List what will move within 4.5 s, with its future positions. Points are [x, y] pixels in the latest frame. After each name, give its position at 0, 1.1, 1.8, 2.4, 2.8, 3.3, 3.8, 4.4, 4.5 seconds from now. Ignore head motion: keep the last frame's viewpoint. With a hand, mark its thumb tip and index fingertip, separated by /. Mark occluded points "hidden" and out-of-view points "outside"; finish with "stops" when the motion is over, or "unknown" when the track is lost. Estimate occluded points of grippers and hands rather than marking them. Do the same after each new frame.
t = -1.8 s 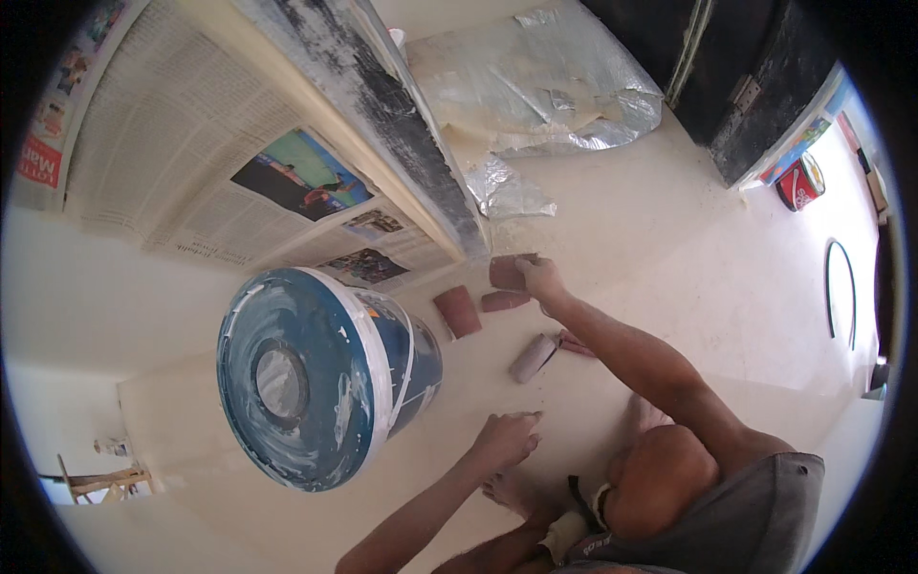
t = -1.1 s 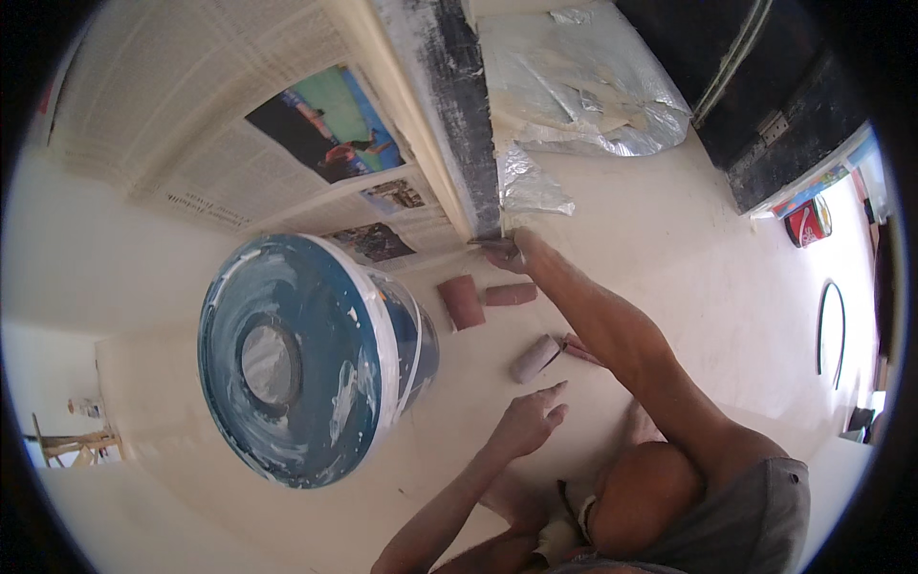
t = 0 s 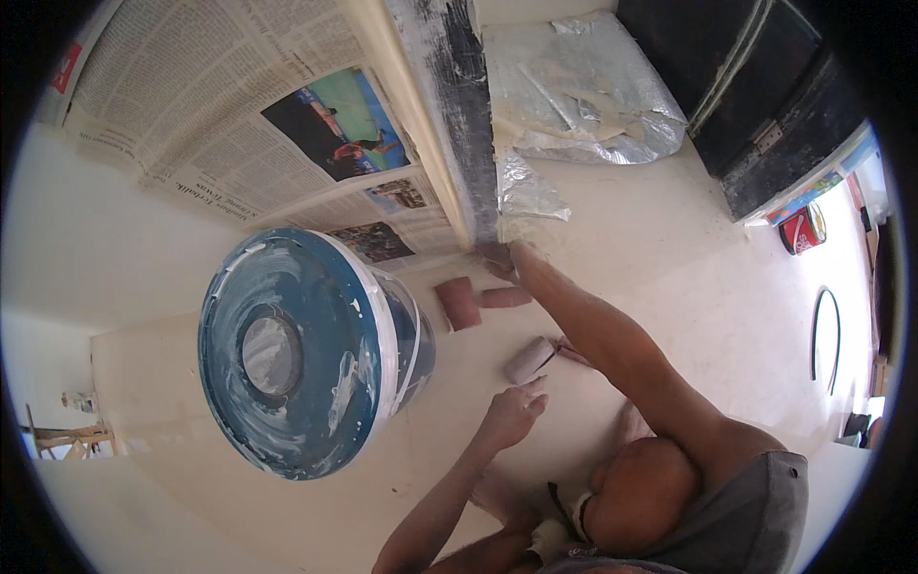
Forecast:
dusty worn sandpaper sheet: [495, 257] [465, 136] [474, 19] [461, 25] [492, 241] [482, 221] [457, 84] [505, 209] [502, 190]
left hand: [543, 399]/[540, 378] [554, 378]/[553, 354] [553, 367]/[551, 343] [558, 361]/[558, 338] [536, 390]/[534, 367] [504, 406]/[504, 388] [505, 409]/[504, 392] [511, 398]/[511, 381] [513, 401]/[513, 384]
right hand: [499, 243]/[486, 246] [493, 148]/[435, 142] [503, 74]/[452, 54] [487, 23]/outside [484, 278]/[472, 243] [486, 243]/[483, 217] [455, 127]/[440, 79] [494, 188]/[481, 179] [491, 176]/[480, 164]

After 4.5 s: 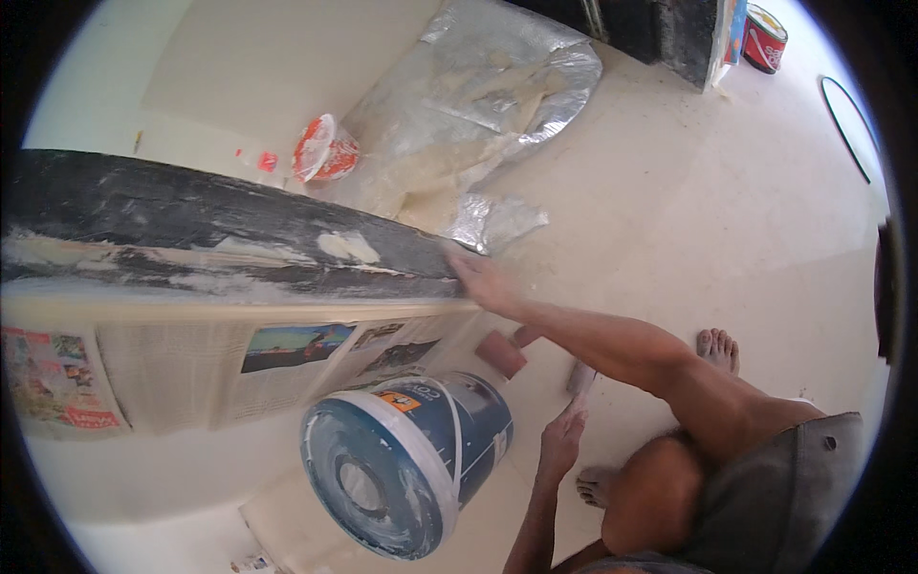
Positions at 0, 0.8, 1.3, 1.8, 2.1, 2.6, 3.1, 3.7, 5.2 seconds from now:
dusty worn sandpaper sheet: [458, 257] [480, 282] [485, 277] [474, 282] [475, 282] [528, 321] [499, 338] [532, 403] [542, 403]
folded red sandpaper strip: [525, 336] [525, 336] [525, 336] [525, 336] [525, 336] [525, 336] [525, 336] [525, 336] [511, 295]
left hand: [582, 415]/[579, 396] [581, 407]/[580, 390] [588, 408]/[587, 393] [597, 397]/[595, 384] [591, 395]/[591, 381] [560, 389]/[561, 371] [572, 409]/[573, 389] [524, 398]/[517, 395] [539, 395]/[532, 384]
right hand: [437, 257]/[427, 247] [477, 290]/[467, 279] [472, 283]/[473, 278] [475, 290]/[470, 276] [472, 288]/[470, 272] [524, 301]/[516, 302] [486, 321]/[480, 285] [530, 348]/[534, 345] [506, 301]/[502, 294]

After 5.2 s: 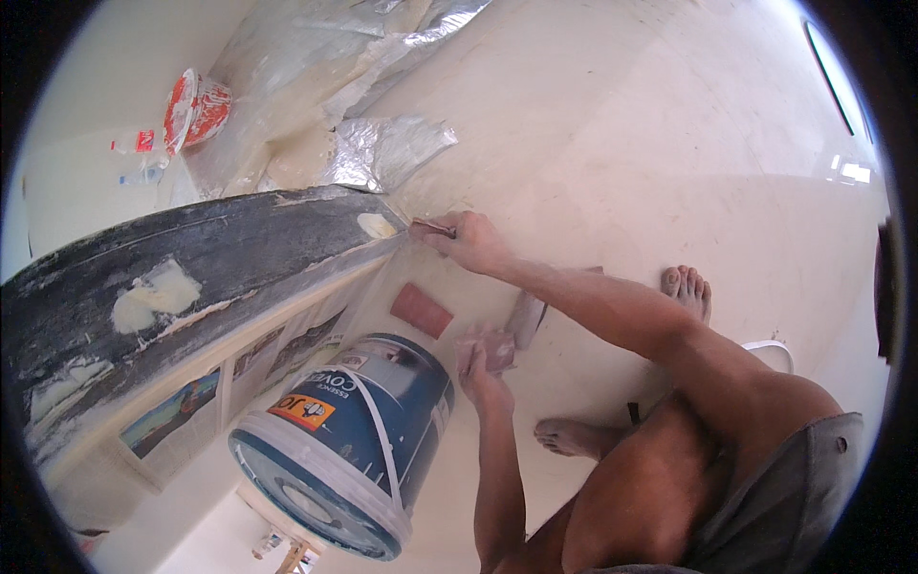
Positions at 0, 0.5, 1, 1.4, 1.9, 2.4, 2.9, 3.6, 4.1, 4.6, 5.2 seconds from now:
folded red sandpaper strip: [433, 228] [390, 234] [394, 220] [420, 211] [406, 223] [405, 221] [401, 219] [399, 212] [391, 213] [393, 219] [394, 211]
right hand: [428, 237]/[423, 225] [399, 248]/[382, 226] [409, 234]/[385, 221] [418, 213]/[419, 217] [395, 223]/[401, 235] [395, 223]/[403, 234] [392, 222]/[401, 231] [389, 218]/[396, 234] [386, 216]/[395, 237] [384, 217]/[394, 236] [389, 213]/[398, 229]

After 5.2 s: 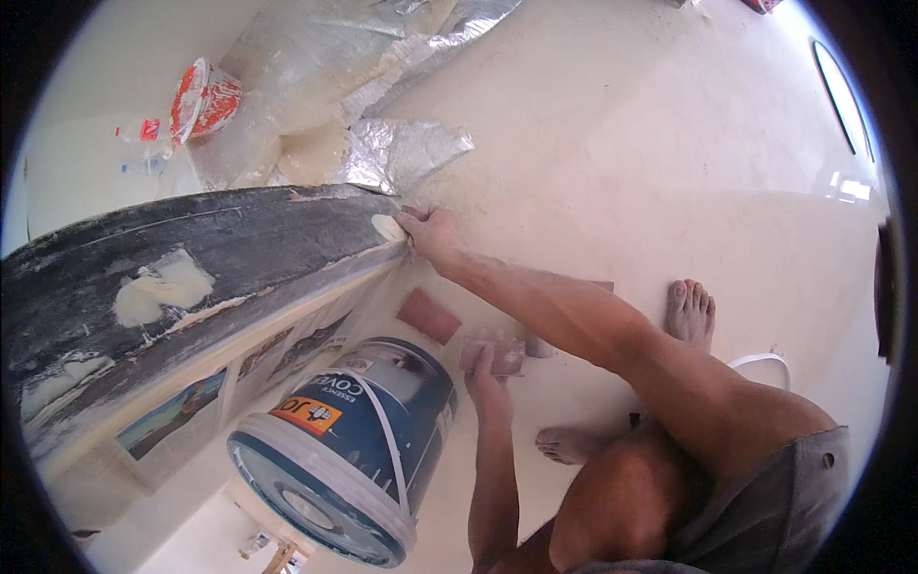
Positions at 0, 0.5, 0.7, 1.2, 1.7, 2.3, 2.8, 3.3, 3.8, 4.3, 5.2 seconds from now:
dusty worn sandpaper sheet: [493, 356] [493, 357] [491, 353] [498, 344] [502, 346] [485, 356] [476, 360] [473, 369] [476, 364] stops
folded red sandpaper strip: [409, 215] [418, 217] [415, 228] [412, 224] [416, 226] [426, 259] [484, 292] [478, 321] [470, 309] [466, 317] [454, 302]
left hand: [487, 347]/[481, 335] [492, 351]/[470, 339] [499, 351]/[463, 337] [498, 349]/[467, 334] [501, 350]/[462, 329] [474, 350]/[471, 333] [455, 305]/[451, 299] [449, 315]/[445, 314] [443, 317]/[450, 315] [437, 317]/[442, 310] [436, 317]/[445, 321]
right hand: [401, 217]/[408, 234] [403, 219]/[416, 237] [402, 225]/[412, 248] [400, 228]/[410, 245] [401, 226]/[408, 246] [423, 253]/[423, 266] [467, 283]/[480, 307] [463, 314]/[467, 308] [468, 312]/[457, 299] [455, 320]/[448, 318] [459, 308]/[450, 281]

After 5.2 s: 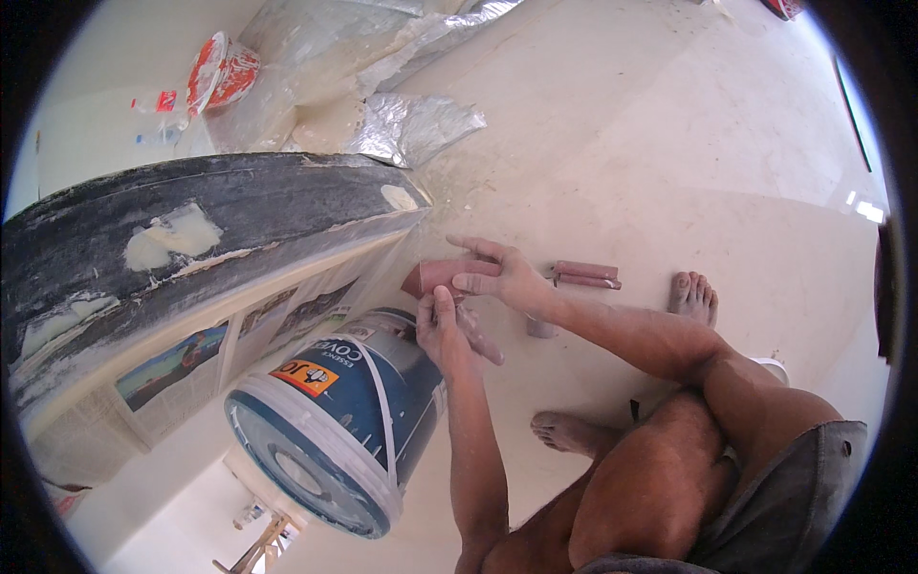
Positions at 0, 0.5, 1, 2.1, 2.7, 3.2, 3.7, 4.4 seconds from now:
dusty worn sandpaper sheet: [480, 337] [476, 346] [474, 347] [480, 349] [482, 350] [484, 355] [503, 365] [509, 363]
folded red sandpaper strip: [456, 276] [460, 283] [464, 277] [453, 285] [466, 293] [454, 203] [418, 201] [417, 200]
left hand: [437, 289]/[446, 294] [441, 297]/[439, 298] [431, 302]/[434, 299] [440, 302]/[436, 294] [442, 299]/[449, 292] [447, 306]/[442, 297] [477, 318]/[471, 306] [494, 316]/[488, 304]
right hand: [459, 281]/[453, 254] [472, 268]/[462, 258] [479, 246]/[473, 260] [463, 291]/[448, 266] [462, 288]/[451, 286] [454, 215]/[445, 198] [432, 217]/[409, 197] [433, 215]/[411, 195]

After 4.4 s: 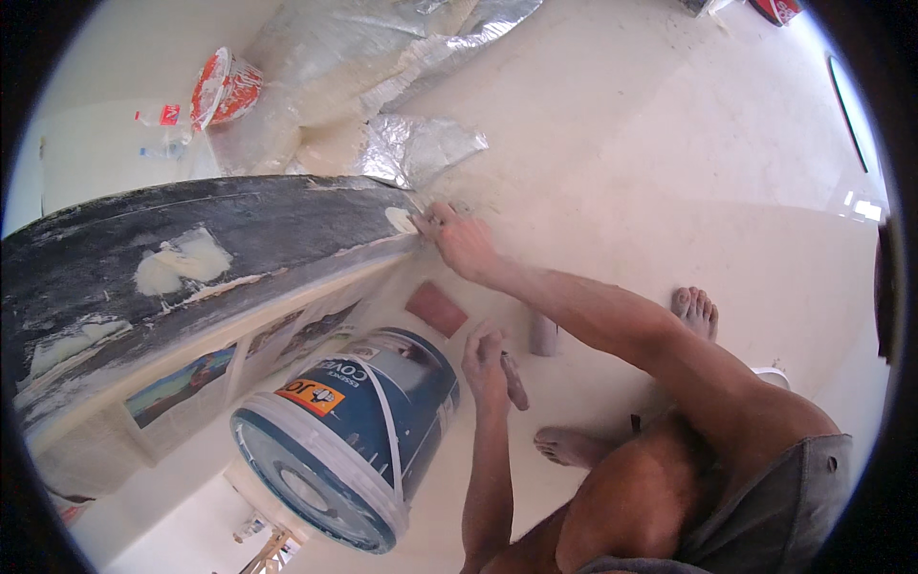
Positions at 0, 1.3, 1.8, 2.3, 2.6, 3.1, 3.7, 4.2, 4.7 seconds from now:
dusty worn sandpaper sheet: [514, 380] [522, 387] [526, 386] stops
left hand: [498, 335]/[492, 323] [517, 333]/[516, 323] [520, 334]/[519, 321] [523, 336]/[522, 323] stops

